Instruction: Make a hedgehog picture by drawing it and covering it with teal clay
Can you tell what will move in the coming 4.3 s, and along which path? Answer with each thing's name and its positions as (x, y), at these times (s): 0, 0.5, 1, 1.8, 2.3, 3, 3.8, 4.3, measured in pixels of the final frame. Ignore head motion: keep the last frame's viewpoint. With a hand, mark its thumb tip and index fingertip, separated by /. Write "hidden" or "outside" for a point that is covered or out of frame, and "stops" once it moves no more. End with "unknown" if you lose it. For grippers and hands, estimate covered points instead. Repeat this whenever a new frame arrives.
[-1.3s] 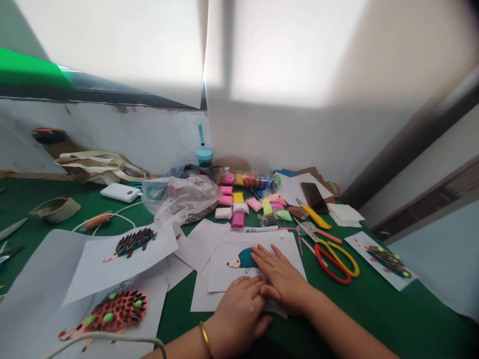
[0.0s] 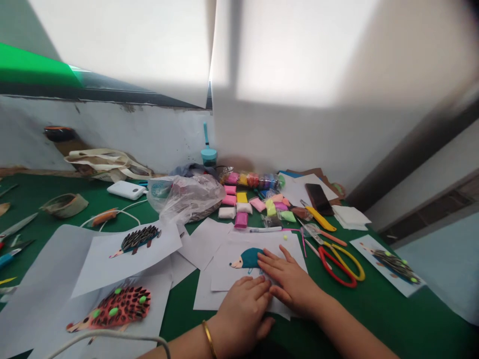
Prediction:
peach clay packet: (286, 201) (286, 201) (286, 201) (286, 201) (286, 201) (286, 201) (282, 199) (257, 231)
left hand: (273, 327)/(277, 295) (272, 328)/(275, 304) (272, 326)/(276, 302) (242, 239)/(242, 250) (242, 246)/(242, 258) (243, 246)/(242, 257) (219, 231)/(223, 237) (240, 242)/(236, 229)
right hand: (267, 291)/(257, 263) (257, 294)/(245, 263) (274, 253)/(265, 243) (291, 216)/(290, 213) (290, 219)/(291, 215) (289, 223)/(283, 218) (281, 198)/(281, 196) (260, 236)/(258, 223)

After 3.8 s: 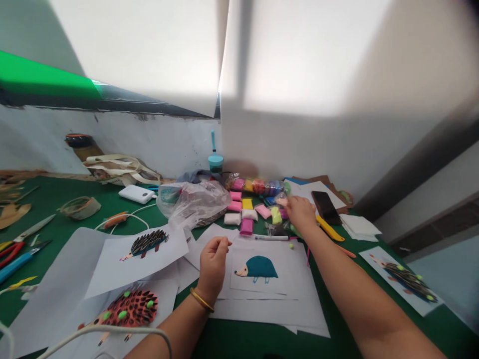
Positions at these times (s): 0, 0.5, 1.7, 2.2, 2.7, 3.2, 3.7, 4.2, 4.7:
peach clay packet: (288, 206) (263, 239) (256, 254) (257, 257) (257, 249) (260, 228) stops
brown clay packet: (309, 222) (309, 222) (309, 222) (309, 222) (309, 222) (303, 218) (296, 215) (258, 250) (263, 255)
left hand: (226, 237)/(229, 244) (246, 249)/(242, 236) (254, 256)/(256, 260) (254, 257)/(255, 261) (247, 249)/(248, 245) (243, 247)/(246, 242) (247, 251)/(249, 246) (250, 249)/(250, 240) (254, 263)/(258, 255)
right hand: (287, 205)/(287, 203) (266, 244)/(264, 230) (259, 255)/(254, 256) (256, 259)/(255, 264) (258, 253)/(255, 241) (300, 221)/(301, 215) (299, 217)/(299, 211) (269, 273)/(257, 237) (265, 258)/(259, 243)

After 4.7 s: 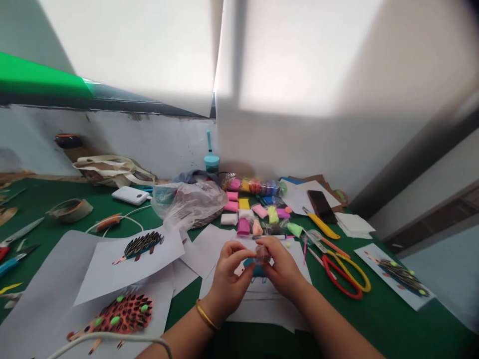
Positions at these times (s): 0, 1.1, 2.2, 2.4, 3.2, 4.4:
brown clay packet: (260, 255) (253, 261) (253, 260) (254, 260) (252, 262) (290, 227)
left hand: (251, 263)/(255, 255) (252, 264)/(254, 262) (249, 262)/(250, 263) (250, 262)/(250, 263) (250, 263)/(249, 266) (243, 247)/(247, 254)
right hand: (262, 258)/(257, 243) (258, 263)/(248, 249) (255, 272)/(256, 257) (255, 267)/(251, 255) (257, 264)/(254, 263) (291, 224)/(291, 209)

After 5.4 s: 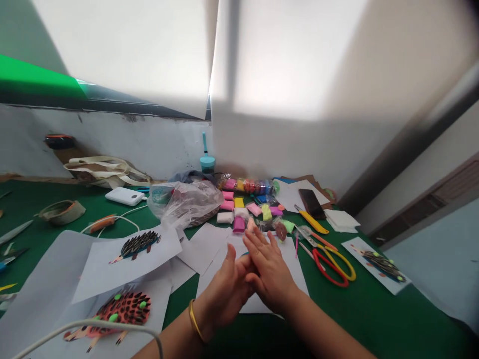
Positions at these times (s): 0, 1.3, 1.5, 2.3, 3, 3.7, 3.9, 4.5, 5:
brown clay packet: (281, 230) (281, 230) (281, 230) (275, 216) (281, 216) (281, 216) (279, 217) (251, 248) (247, 261)
left hand: (235, 243)/(272, 252) (252, 249)/(262, 242) (257, 259)/(264, 260) (235, 244)/(236, 241) (251, 261)/(251, 263) (243, 253)/(248, 262) (247, 257)/(246, 250) (241, 255)/(239, 248) (245, 260)/(245, 262)
right hand: (245, 283)/(241, 241) (224, 325)/(219, 259) (246, 266)/(243, 230) (279, 225)/(273, 211) (247, 268)/(244, 254) (260, 248)/(256, 229) (282, 221)/(276, 208) (256, 254)/(251, 239) (250, 270)/(240, 247)

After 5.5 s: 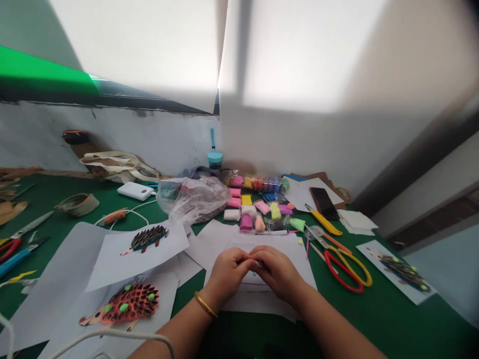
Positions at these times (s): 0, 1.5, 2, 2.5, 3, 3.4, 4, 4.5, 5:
small brown clay piece: hidden (245, 258) (246, 257) hidden hidden hidden (241, 259) (251, 262) (254, 262)
tiny dark clay ball: hidden hidden (284, 231) (274, 239) stops
left hand: (254, 260)/(253, 265) (246, 247)/(247, 241) (248, 249)/(249, 244) (249, 249)/(244, 240) (240, 241)/(241, 245) (237, 238)/(240, 245) (246, 245)/(244, 250) (252, 250)/(254, 268) (257, 257)/(255, 263)
right hand: (253, 267)/(249, 262) (296, 228)/(292, 228) (286, 231)/(286, 234) (302, 239)/(303, 243) (284, 236)/(282, 239) (267, 245)/(260, 245) (262, 248)/(254, 241) (255, 265)/(250, 254) (255, 264)/(251, 255)

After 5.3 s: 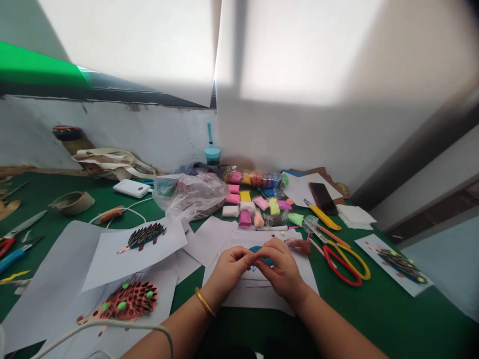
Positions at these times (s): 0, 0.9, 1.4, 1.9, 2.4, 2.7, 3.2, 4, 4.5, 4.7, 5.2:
left hand: (258, 254)/(257, 264) (250, 246)/(256, 264) (254, 250)/(256, 263) (257, 255)/(257, 261) (252, 249)/(257, 261) (246, 244)/(259, 257) (255, 253)/(255, 264) (255, 252)/(257, 264) (257, 254)/(257, 266) (255, 253)/(257, 264) (258, 256)/(256, 263)

